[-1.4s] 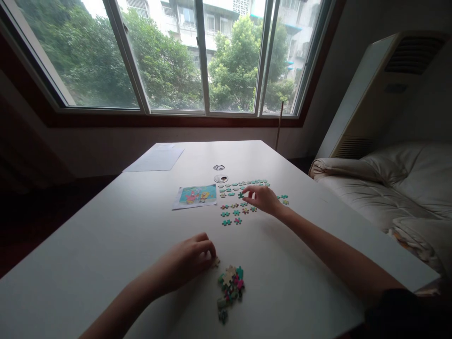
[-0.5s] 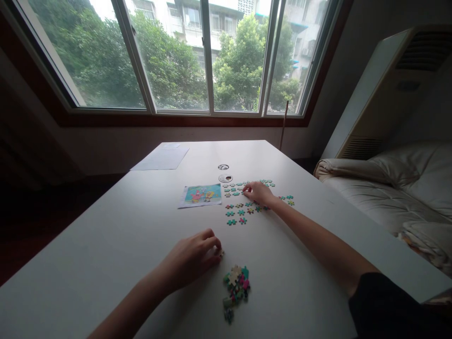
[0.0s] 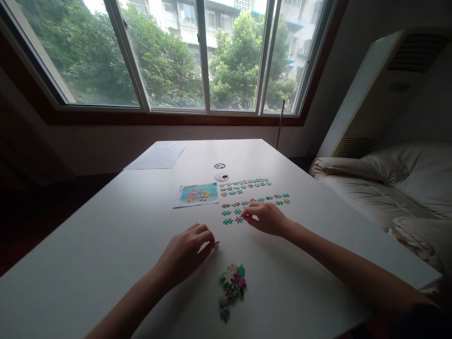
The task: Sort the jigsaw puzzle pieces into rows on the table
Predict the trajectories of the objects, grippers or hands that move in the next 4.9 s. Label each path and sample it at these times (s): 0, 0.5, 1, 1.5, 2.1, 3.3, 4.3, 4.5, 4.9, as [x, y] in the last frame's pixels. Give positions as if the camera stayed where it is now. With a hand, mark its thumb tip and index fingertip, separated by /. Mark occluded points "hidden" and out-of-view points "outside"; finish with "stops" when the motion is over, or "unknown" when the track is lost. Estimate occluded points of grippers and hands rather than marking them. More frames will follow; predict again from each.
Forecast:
magenta puzzle piece: [217, 244] [224, 233] [227, 232] [228, 230] [252, 203] [250, 217] stops
green patterned puzzle piece: [230, 273] [230, 273] [230, 273] [230, 273] [231, 272] [230, 271] [231, 243] [232, 247] [231, 241]
left hand: [213, 243]/[214, 247] [224, 231]/[222, 239] [228, 234]/[223, 243] [229, 237]/[226, 245] [223, 280]/[236, 266] [224, 285]/[236, 275] [231, 247]/[227, 248] stops
right hand: [247, 217]/[245, 219] [229, 243]/[233, 239] [235, 234]/[233, 235] [238, 231]/[234, 232] [259, 207]/[258, 207] [253, 217]/[253, 218] [239, 245]/[233, 240] [236, 250]/[234, 247] [239, 242]/[238, 241]

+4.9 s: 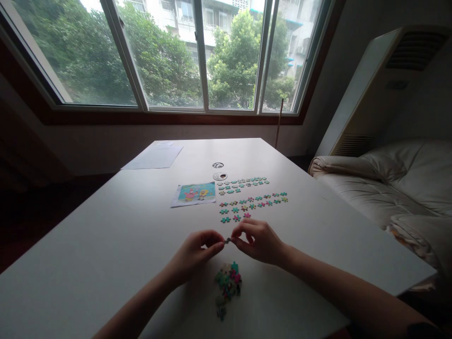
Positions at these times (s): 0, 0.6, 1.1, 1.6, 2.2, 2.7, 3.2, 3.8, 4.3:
green patterned puzzle piece: [227, 240] [227, 237] [246, 208] [249, 206] [258, 211] stops
green puzzle piece: hidden hidden hidden [224, 268] [220, 252] [220, 251] [218, 246] [226, 248] [233, 236]
left hand: [226, 244]/[225, 246] [225, 238]/[224, 244] [218, 256]/[222, 262] [225, 267]/[227, 274] [214, 255]/[218, 257] [216, 253]/[217, 253] [215, 248]/[214, 254] [224, 242]/[221, 252] [222, 242]/[225, 246]
right hand: [236, 241]/[235, 240] [235, 236]/[233, 237] [255, 210]/[252, 209] [258, 209]/[255, 208] [262, 211]/[261, 211] [262, 213]/[261, 213] [251, 222]/[249, 224] [234, 247]/[232, 245] [242, 235]/[239, 236]

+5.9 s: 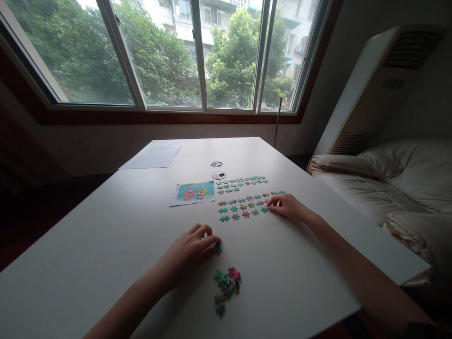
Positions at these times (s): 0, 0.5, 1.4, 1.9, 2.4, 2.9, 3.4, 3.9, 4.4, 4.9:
teal edge puzzle piece: [218, 248] [218, 250] [220, 244] [224, 240] [224, 233] [225, 232] [237, 214] [246, 205] [244, 193] [244, 188]
left hand: [213, 248]/[223, 243] [214, 249]/[222, 248] [214, 244]/[218, 245] [222, 243]/[225, 242] [224, 233]/[221, 234] [225, 235]/[222, 237] [225, 249]/[225, 248] [212, 272]/[217, 273] [212, 279]/[222, 277] [213, 278]/[221, 278]
right hand: [270, 208]/[268, 207] [266, 207]/[264, 208] [230, 248]/[227, 243] [231, 242]/[230, 241] [228, 247]/[233, 240] [234, 235]/[234, 234] [247, 216]/[244, 215] [255, 207]/[252, 206] [250, 192]/[249, 192] [248, 188]/[247, 188]

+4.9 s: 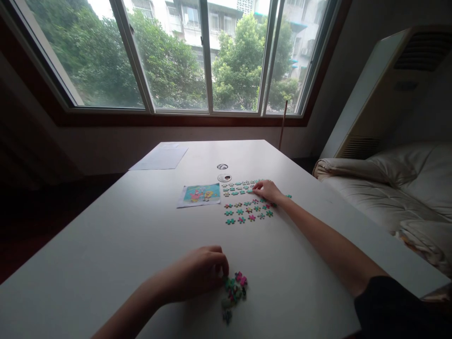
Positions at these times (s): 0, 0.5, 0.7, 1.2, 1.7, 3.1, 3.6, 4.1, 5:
green edge puzzle piece: [227, 281] [225, 277] [229, 262] [230, 234] [233, 241] [274, 199] [262, 191] stops
bright pink puzzle piece: [242, 279] [242, 279] [242, 279] [242, 279] [242, 279] [231, 253] [230, 254] [230, 252] [228, 255]
left hand: [221, 282]/[229, 283] [217, 276]/[220, 281] [224, 263]/[223, 265] [230, 239]/[231, 230] [234, 242]/[231, 240] [224, 254]/[228, 254] [224, 254]/[228, 255] [226, 252]/[232, 252] [219, 252]/[223, 255]
right hand: [254, 192]/[254, 191] [256, 190]/[255, 189] [257, 197]/[255, 198] [240, 246]/[239, 237] [238, 248]/[236, 237] [281, 203]/[278, 197] [265, 193]/[264, 190] [261, 192]/[259, 190] [242, 257]/[236, 253]

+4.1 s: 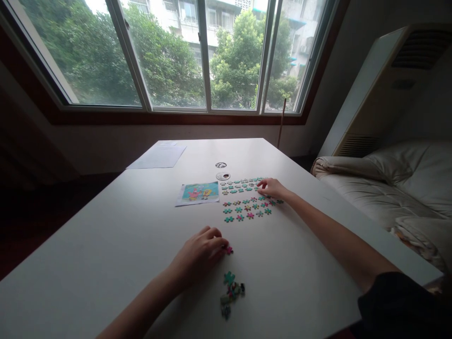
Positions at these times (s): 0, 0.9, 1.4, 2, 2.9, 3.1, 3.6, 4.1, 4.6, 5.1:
bright pink puzzle piece: [229, 250] [227, 253] [234, 250] [236, 243] [269, 206] [282, 205] [281, 209] stops
turquoise puzzle piece: [230, 278] [230, 278] [230, 278] [230, 278] [230, 278] [230, 278] [228, 266] [227, 261] [228, 260] [225, 255]
left hand: [224, 249]/[230, 249] [218, 249]/[222, 252] [230, 251]/[229, 247] [232, 251]/[232, 244] [225, 271]/[230, 271] [229, 280]/[237, 281] [225, 270]/[232, 266] [224, 262]/[229, 262] [224, 261]/[227, 259] [218, 258]/[226, 255]
right hand: [259, 190]/[258, 188] [240, 253]/[235, 250] [241, 252]/[239, 249] [245, 243]/[243, 242] [275, 207]/[274, 207] [287, 205]/[287, 204] [286, 209]/[286, 209] [279, 210]/[276, 210] [271, 212]/[268, 212] [247, 251]/[242, 251]

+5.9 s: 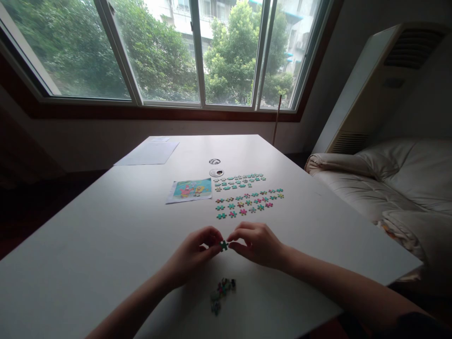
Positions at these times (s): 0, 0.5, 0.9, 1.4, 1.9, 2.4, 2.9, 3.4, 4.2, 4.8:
turquoise puzzle piece: [224, 245] [225, 246] [249, 207] [250, 207] [258, 201] [277, 202] stops
small bunch of puzzle pieces: [222, 293] [222, 293] [223, 291] [222, 279] [221, 267] [221, 263] [221, 263] [219, 263] stops
dark puzzle piece: [234, 283] [234, 283] [234, 283] [232, 277] [228, 266] [229, 266] [229, 266] [229, 266] [228, 246] [222, 237]
left hand: [223, 247]/[221, 246] [224, 246]/[224, 245] [213, 311]/[221, 279] [217, 297]/[232, 281] [220, 268]/[229, 267] [215, 270]/[225, 259] [218, 269]/[228, 262] [221, 270]/[230, 262] [225, 246]/[227, 247] [224, 240]/[219, 221]
right hand: [232, 247]/[229, 243] [234, 246]/[231, 246] [258, 211]/[255, 211] [259, 209]/[257, 208] [265, 203]/[263, 203] [281, 202]/[281, 203] [282, 202]/[281, 203] [263, 211]/[262, 212] [236, 251]/[234, 252] [229, 249]/[223, 235]

